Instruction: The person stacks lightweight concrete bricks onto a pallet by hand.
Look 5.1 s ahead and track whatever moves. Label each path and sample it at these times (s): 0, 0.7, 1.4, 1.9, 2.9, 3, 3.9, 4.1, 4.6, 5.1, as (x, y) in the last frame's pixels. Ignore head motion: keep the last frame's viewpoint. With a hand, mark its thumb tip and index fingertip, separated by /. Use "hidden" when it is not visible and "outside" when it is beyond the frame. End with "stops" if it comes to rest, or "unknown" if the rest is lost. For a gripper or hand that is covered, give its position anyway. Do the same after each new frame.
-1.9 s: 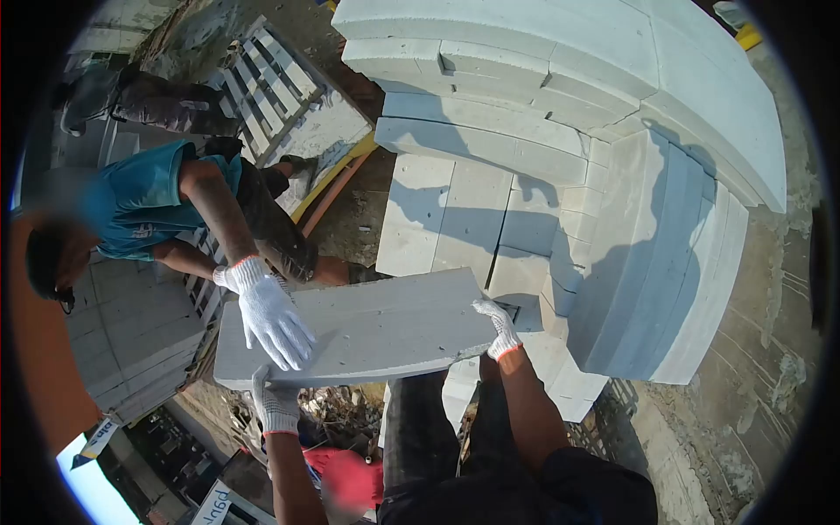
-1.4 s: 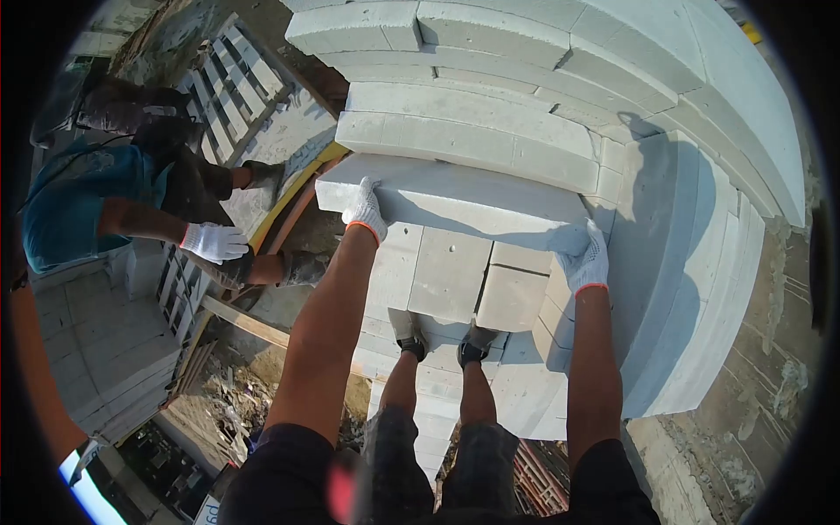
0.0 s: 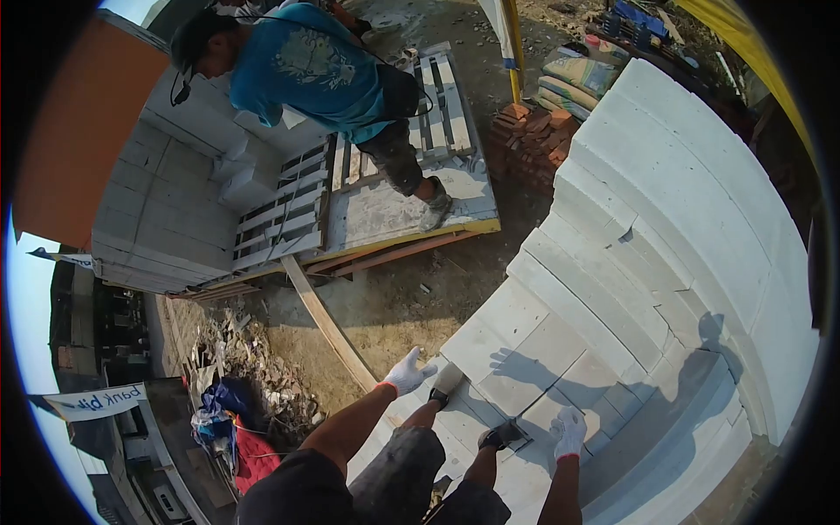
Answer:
light gray concrete brick: hidden (268, 230) (489, 373) (566, 342) stops
light gray concrete brick: hidden hidden hidden hidden (189, 92) (189, 92) (447, 382) (497, 408) (551, 361) (551, 361)
left hand: (438, 369)/(414, 351) (188, 132)/(174, 151) (455, 329)/(430, 319) (537, 337)/(535, 335) (304, 287)/(319, 296) (258, 246)/(278, 260) (316, 340)/(328, 337) (441, 373)/(436, 371) (547, 369)/(542, 368) (390, 390)/(385, 380)
right hand: (566, 409)/(569, 406) (340, 238)/(335, 253) (560, 428)/(554, 425) (550, 434)/(545, 433) (538, 379)/(552, 374) (473, 308)/(489, 310) (533, 379)/(513, 374) (565, 434)/(552, 426) (596, 431)/(575, 415) (562, 418)/(546, 418)

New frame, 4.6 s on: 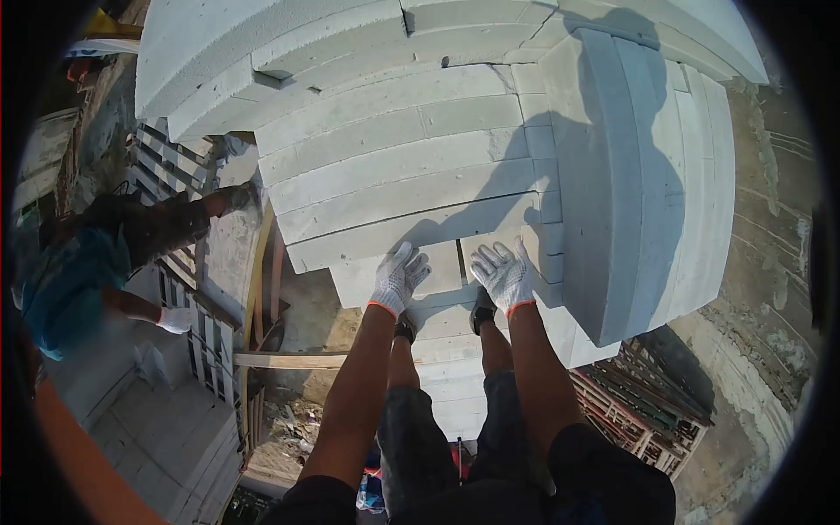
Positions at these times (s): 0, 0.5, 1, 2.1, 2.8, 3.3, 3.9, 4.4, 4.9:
light gray concrete brick: hidden hidden hidden (58, 413) (58, 413) (161, 425) (393, 325) (420, 252) (420, 252)
left hand: (406, 245)/(409, 243) (341, 389)/(336, 381) (291, 421)/(292, 405) (314, 458)/(312, 440) (184, 455)/(193, 444) (113, 415)/(127, 409) (336, 338)/(342, 334) (402, 272)/(405, 267) (336, 376)/(330, 364)
right hand: (531, 239)/(497, 239) (478, 266)/(473, 271) (509, 394)/(512, 387) (455, 368)/(464, 373) (261, 364)/(286, 346) (168, 425)/(181, 405) (496, 302)/(487, 296) (497, 328)/(493, 327) (511, 362)/(522, 348)

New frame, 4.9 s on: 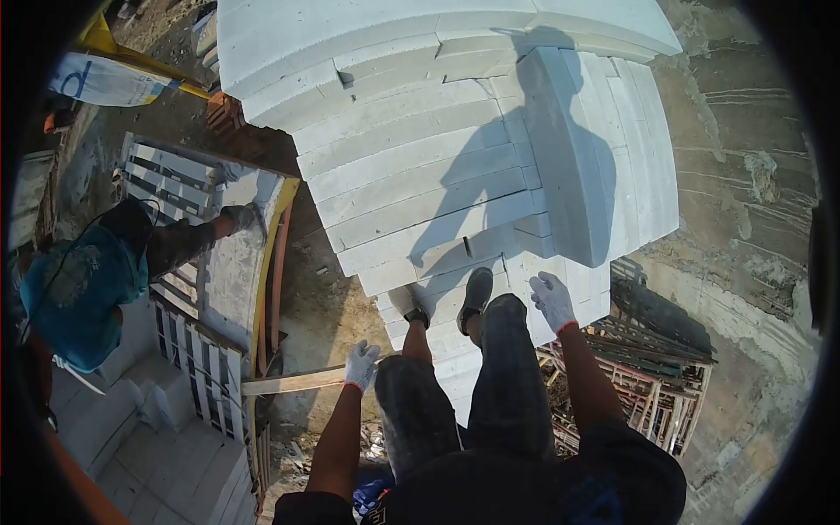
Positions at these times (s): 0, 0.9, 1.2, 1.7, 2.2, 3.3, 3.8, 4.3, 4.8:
light gray concrete brick: hidden (130, 347) (202, 384) (339, 366) (457, 273) (437, 258) stops
light gray concrete brick: hidden hidden hidden hidden hidden (160, 355) (281, 419) (389, 397) (461, 323)
left hand: (378, 348)/(367, 343) (178, 429)/(193, 419) (157, 459)/(176, 446) (233, 364)/(246, 350) (386, 285)/(389, 290) (254, 419)/(269, 405) (241, 464)/(247, 440) (260, 417)/(268, 391) (370, 340)/(382, 322)
right hand: (534, 282)/(537, 279) (262, 309)/(276, 270) (206, 393)/(239, 355) (444, 344)/(440, 323) (539, 247)/(531, 250) (341, 314)/(363, 295) (277, 404)/(284, 393) (473, 358)/(472, 363) (491, 289)/(510, 293)

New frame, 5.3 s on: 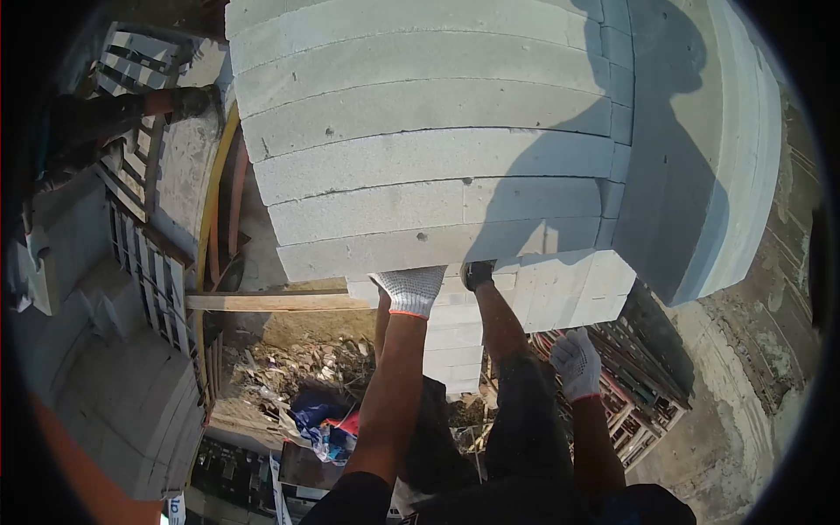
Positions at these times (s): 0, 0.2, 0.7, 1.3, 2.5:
light gray concrete brick: hidden (31, 313) (105, 407) (219, 398) (633, 91)
left hand: (370, 250)/(397, 222) (372, 260)/(407, 253) (98, 419)/(106, 385) (137, 311)/(163, 256) (629, 114)/(629, 126)
right hand: (587, 331)/(573, 330) (461, 330)/(466, 312) (71, 395)/(103, 408) outside/(231, 513) (597, 265)/(599, 249)

